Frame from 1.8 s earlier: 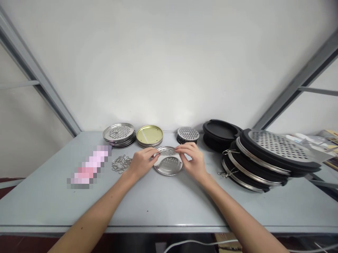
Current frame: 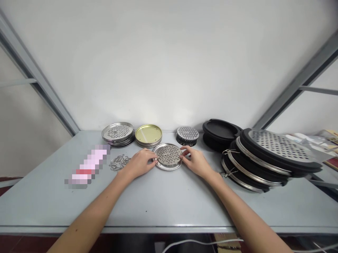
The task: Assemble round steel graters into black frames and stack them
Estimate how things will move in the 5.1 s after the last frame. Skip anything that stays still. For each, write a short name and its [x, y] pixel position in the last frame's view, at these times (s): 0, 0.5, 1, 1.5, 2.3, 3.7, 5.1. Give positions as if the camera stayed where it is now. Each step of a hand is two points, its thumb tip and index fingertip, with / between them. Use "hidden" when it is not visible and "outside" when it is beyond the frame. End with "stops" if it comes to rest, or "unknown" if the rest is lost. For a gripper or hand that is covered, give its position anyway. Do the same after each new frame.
flat perforated steel disc: [168, 155] [168, 155] [167, 156] [167, 158] [171, 161] [172, 175] [171, 173]
round tin tray with printed underside: [168, 159] [168, 158] [167, 158] [167, 159] [169, 163] [172, 176] [170, 175]
left hand: [157, 161]/[160, 160] [159, 168]/[159, 162] [159, 167]/[159, 162] [162, 171]/[157, 163] [161, 163]/[162, 153] [167, 196]/[172, 157] [164, 193]/[170, 156]
right hand: [182, 156]/[180, 151] [179, 157]/[176, 153] [178, 158]/[175, 155] [177, 160]/[176, 150] [181, 155]/[178, 156] [173, 160]/[168, 157] [174, 160]/[169, 156]

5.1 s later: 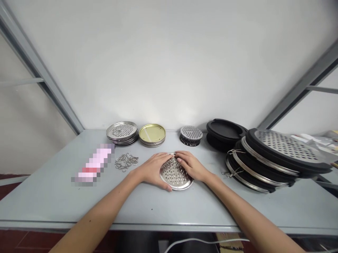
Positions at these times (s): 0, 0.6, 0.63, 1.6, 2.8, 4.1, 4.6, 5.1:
flat perforated steel disc: [175, 173] [175, 173] [175, 173] [174, 173] [174, 167] [169, 162] stops
round tin tray with printed underside: [176, 174] [176, 174] [176, 174] [175, 174] [175, 168] [169, 164] stops
left hand: [169, 193]/[174, 156] [169, 192]/[174, 154] [169, 192]/[174, 154] [168, 192]/[175, 158] [168, 184]/[172, 151] [139, 154]/[142, 155] [147, 152]/[149, 153] [150, 152]/[150, 154]
right hand: [178, 159]/[173, 156] [178, 162]/[171, 157] [178, 162]/[171, 157] [177, 162]/[173, 154] [178, 157]/[175, 153] [177, 158]/[174, 152] [185, 152]/[182, 145] [184, 153]/[183, 146]

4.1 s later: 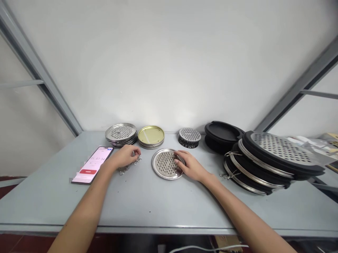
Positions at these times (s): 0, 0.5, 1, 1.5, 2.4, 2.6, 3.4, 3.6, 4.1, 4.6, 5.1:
round perforated steel lid: [121, 132] [121, 132] [121, 132] [121, 132] [121, 131] [120, 130] [144, 127] [165, 142] [162, 142] [168, 154] [171, 158]
left hand: [138, 156]/[140, 156] [146, 153]/[147, 154] [148, 154]/[149, 156] [149, 155]/[151, 155] [126, 139]/[128, 137] [124, 137]/[127, 135] [134, 135]/[135, 132] [145, 138]/[145, 136] [149, 141]/[149, 141] [154, 148]/[153, 144] [162, 178]/[162, 146]
right hand: [176, 160]/[172, 153] [183, 153]/[181, 146] [183, 154]/[181, 147] [181, 157]/[179, 149] [180, 160]/[178, 153] [180, 160]/[178, 153] [182, 154]/[183, 141] [186, 151]/[185, 139] [183, 151]/[183, 141] [182, 151]/[180, 145] [182, 153]/[180, 149]

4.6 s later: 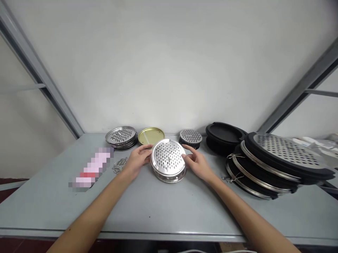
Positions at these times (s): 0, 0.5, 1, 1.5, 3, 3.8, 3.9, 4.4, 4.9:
round tin tray with printed underside: [170, 177] [170, 177] [171, 177] [172, 176] [174, 159] [177, 158] [176, 160] [171, 146] [176, 155]
round perforated steel lid: [168, 157] [171, 160] [171, 162] [172, 163] [174, 157] [177, 155] [177, 158] hidden hidden
left hand: [154, 150]/[153, 146] [162, 182]/[163, 148] [163, 179]/[163, 151] [163, 178]/[162, 152] [163, 163]/[165, 155] [163, 163]/[164, 149] [163, 161]/[165, 152] [159, 150]/[160, 146] [162, 154]/[161, 145]
right hand: [182, 154]/[181, 147] [183, 155]/[181, 152] [182, 158]/[181, 154] [185, 155]/[181, 156] [183, 159]/[181, 153] [184, 159]/[183, 155] [183, 160]/[180, 156] [182, 155]/[178, 152] [190, 150]/[185, 144]

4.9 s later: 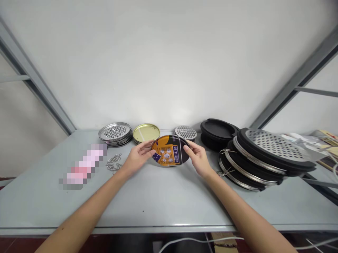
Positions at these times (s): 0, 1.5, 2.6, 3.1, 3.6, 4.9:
round tin tray with printed underside: [170, 151] [167, 155] [168, 152] [169, 156] [168, 165] [173, 154]
round perforated steel lid: hidden [167, 152] [168, 149] [169, 151] [168, 156] [173, 151]
left hand: [156, 151]/[155, 141] [157, 158]/[158, 151] [157, 160]/[159, 144] [155, 157]/[161, 148] [157, 164]/[164, 155] [159, 162]/[160, 145]
right hand: [184, 146]/[179, 140] [179, 156]/[175, 149] [181, 152]/[180, 140] [180, 156]/[175, 148] [182, 159]/[173, 151] [177, 159]/[175, 152]

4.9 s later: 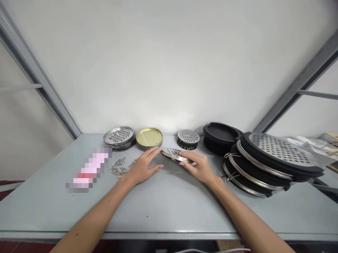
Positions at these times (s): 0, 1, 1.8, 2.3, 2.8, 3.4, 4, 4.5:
round tin tray with printed underside: [177, 158] [172, 175] stops
round perforated steel lid: [177, 155] [172, 163] stops
round black plastic frame: [222, 133] [222, 133] [222, 131] [220, 129] [221, 128] [216, 126] [177, 143] [169, 150]
left hand: [163, 166]/[163, 149] [165, 179]/[168, 161] [163, 170]/[165, 161] [162, 170]/[164, 161] [161, 170]/[164, 160] [161, 169]/[164, 160] [158, 158]/[154, 139] [153, 157]/[160, 150]
right hand: [180, 163]/[179, 155] [175, 168]/[173, 156] [201, 138]/[206, 124] [208, 132]/[206, 126] [210, 132]/[210, 128] [208, 123]/[208, 116] [186, 147]/[180, 138] [177, 161]/[179, 146]

